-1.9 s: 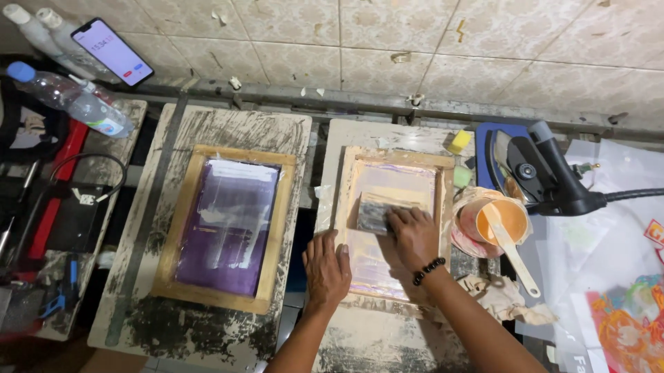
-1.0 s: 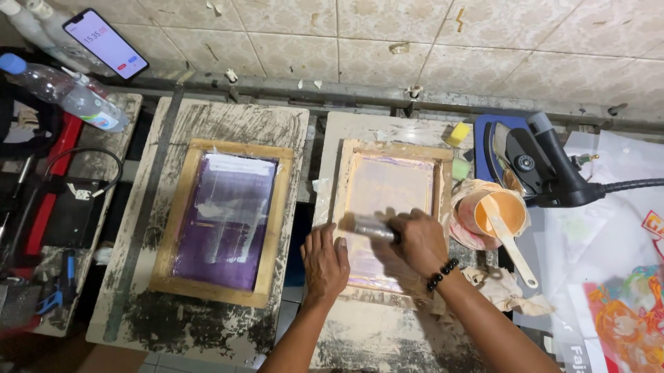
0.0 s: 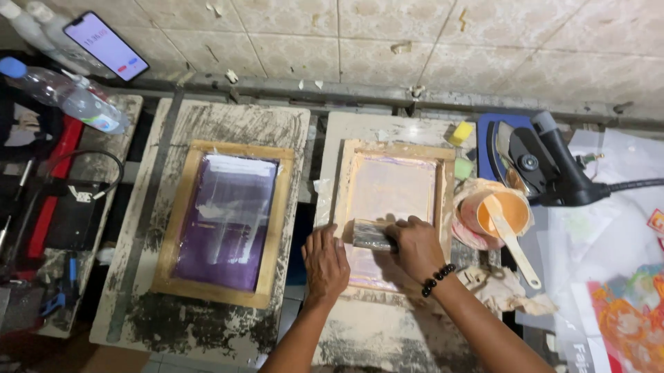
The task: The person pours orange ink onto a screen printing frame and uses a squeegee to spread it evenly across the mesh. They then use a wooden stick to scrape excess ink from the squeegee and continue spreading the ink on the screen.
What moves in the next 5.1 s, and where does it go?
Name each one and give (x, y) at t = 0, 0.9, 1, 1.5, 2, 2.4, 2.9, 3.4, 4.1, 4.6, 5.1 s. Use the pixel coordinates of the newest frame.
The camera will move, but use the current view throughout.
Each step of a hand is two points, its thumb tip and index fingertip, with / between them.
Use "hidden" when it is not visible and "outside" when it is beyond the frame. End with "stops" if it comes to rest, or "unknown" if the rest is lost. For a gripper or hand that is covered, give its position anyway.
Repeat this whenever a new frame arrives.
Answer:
ink-stained squeegee: (381, 235) (396, 222) (391, 204) (388, 202) (379, 240) (401, 224) (424, 213) (441, 175) (389, 199) (388, 205) (380, 228)
left hand: (337, 238)/(337, 226) (336, 239)/(337, 225) (336, 239)/(337, 226) (339, 239)/(337, 226) (338, 241)/(338, 228) (352, 312)/(346, 270) (341, 297)/(339, 282) (338, 282)/(338, 258) (351, 281)/(342, 251) (349, 238)/(344, 219) (346, 236)/(342, 219)
right hand: (395, 246)/(394, 241) (407, 242)/(408, 229) (402, 219)/(400, 204) (400, 214)/(398, 205) (398, 255)/(398, 244) (416, 243)/(411, 231) (428, 240)/(433, 227) (448, 202)/(460, 191) (397, 200)/(394, 192) (401, 214)/(400, 206) (402, 240)/(401, 233)

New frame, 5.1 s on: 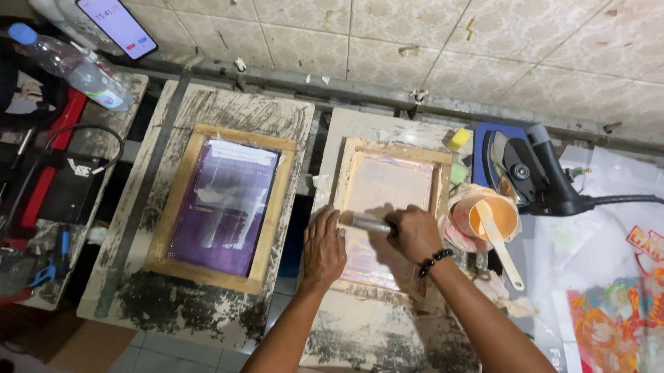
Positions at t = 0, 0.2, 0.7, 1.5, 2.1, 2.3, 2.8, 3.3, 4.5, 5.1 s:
ink-stained squeegee: (375, 224) (383, 194) (387, 178) (376, 220) (376, 222) (379, 219) (379, 213) (373, 232) (374, 257) (399, 191)
left hand: (342, 228)/(339, 211) (342, 230)/(340, 213) (341, 230)/(339, 214) (340, 229)/(340, 213) (338, 229)/(338, 213) (339, 230)/(338, 213) (338, 230)/(338, 214) (338, 231)/(337, 213) (329, 229)/(335, 214) (329, 229)/(334, 213)
right hand: (395, 237)/(394, 230) (393, 200)/(389, 192) (403, 193)/(400, 183) (381, 235)/(377, 223) (391, 222)/(387, 218) (398, 217)/(392, 221) (392, 214)/(387, 206) (392, 237)/(386, 233) (387, 276)/(388, 269) (408, 210)/(412, 199)

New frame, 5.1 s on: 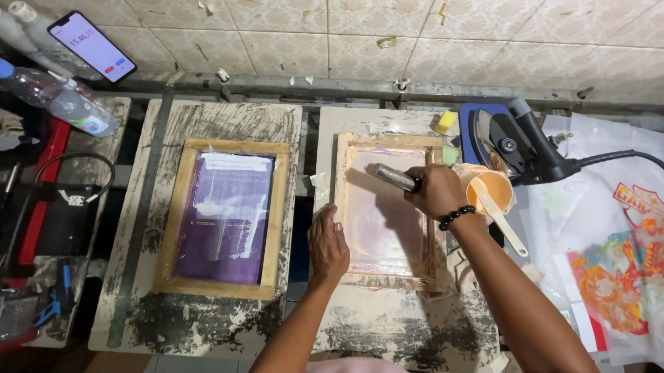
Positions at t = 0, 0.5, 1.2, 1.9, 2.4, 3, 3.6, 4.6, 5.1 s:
ink-stained squeegee: (396, 178) (381, 197) (381, 221) (380, 173) (382, 188) (377, 173) (379, 186) (378, 219) (386, 241)
right hand: (408, 195)/(409, 185) (389, 204)/(382, 197) (398, 229)/(396, 223) (397, 184)/(396, 175) (395, 196)/(392, 187) (393, 183)/(392, 174) (388, 196)/(384, 188) (399, 227)/(397, 225) (399, 256)/(397, 245)

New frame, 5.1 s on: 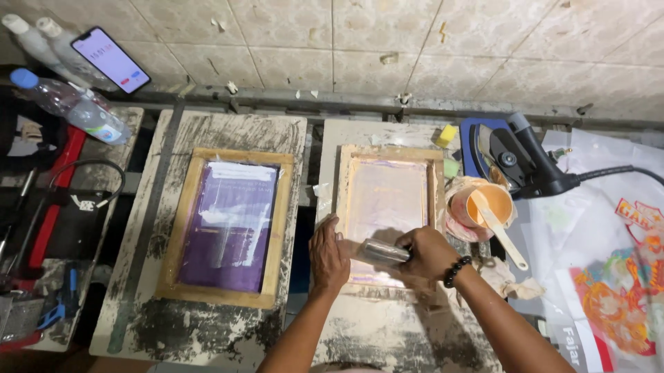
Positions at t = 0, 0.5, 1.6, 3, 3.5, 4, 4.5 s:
ink-stained squeegee: (386, 252) (383, 198) (382, 202) (382, 200) (378, 215) (374, 258) (403, 206)
right hand: (398, 268)/(397, 256) (388, 207)/(383, 201) (387, 212)/(386, 207) (399, 212)/(397, 204) (399, 222)/(396, 217) (395, 269)/(392, 262) (408, 226)/(414, 219)

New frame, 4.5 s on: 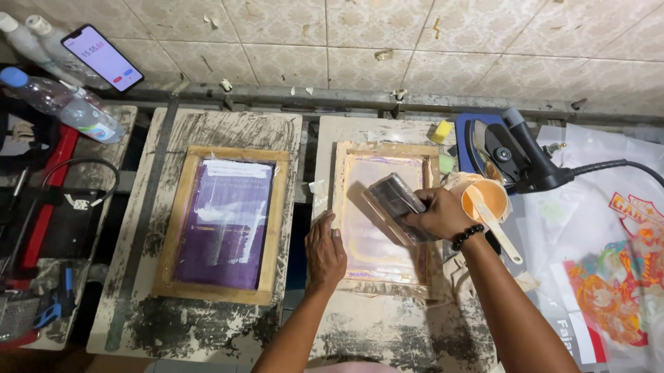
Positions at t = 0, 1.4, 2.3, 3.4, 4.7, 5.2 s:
ink-stained squeegee: (398, 203) (396, 212) (369, 226) (361, 216) (364, 231) (364, 245)
wooden ink stick: (494, 224) (494, 224) (505, 224) (453, 278) (450, 258) (455, 242)
left hand: (333, 229)/(336, 215) (380, 232)/(394, 236) (341, 201)/(341, 203) (339, 184)/(342, 183) (343, 197)/(350, 192) (341, 209)/(357, 208)
right hand: (403, 223)/(409, 216) (389, 229)/(412, 243) (525, 248)/(525, 255) (489, 292)/(468, 277) (485, 272)/(468, 257) (489, 258)/(474, 242)

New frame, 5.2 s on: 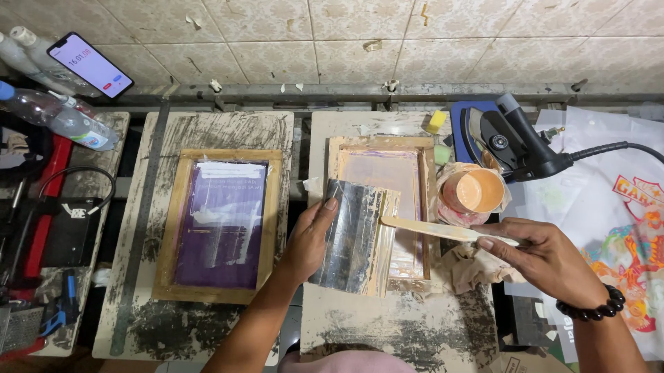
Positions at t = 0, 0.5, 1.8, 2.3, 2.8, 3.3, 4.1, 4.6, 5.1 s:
ink-stained squeegee: (357, 238) (355, 244) (355, 231) (355, 231) (355, 232) (355, 231) (352, 226) (347, 218) (347, 217)
wooden ink stick: (449, 231) (449, 213) (453, 190) (451, 192) (449, 193) (450, 206) (449, 229) (450, 241) (451, 248)
left hand: (332, 203)/(349, 201) (330, 208)/(348, 211) (346, 253)/(343, 251) (348, 256)/(342, 251) (348, 253)/(343, 249) (349, 256)/(341, 249) (343, 241)/(336, 242) (343, 231)/(333, 231) (344, 231)/(336, 229)
right hand: (485, 246)/(470, 230) (485, 228)/(471, 218) (490, 214)/(488, 195) (489, 215)/(487, 200) (488, 217)/(486, 200) (491, 229)/(481, 214) (492, 251)/(476, 231) (494, 262)/(475, 238) (495, 269)/(475, 244)

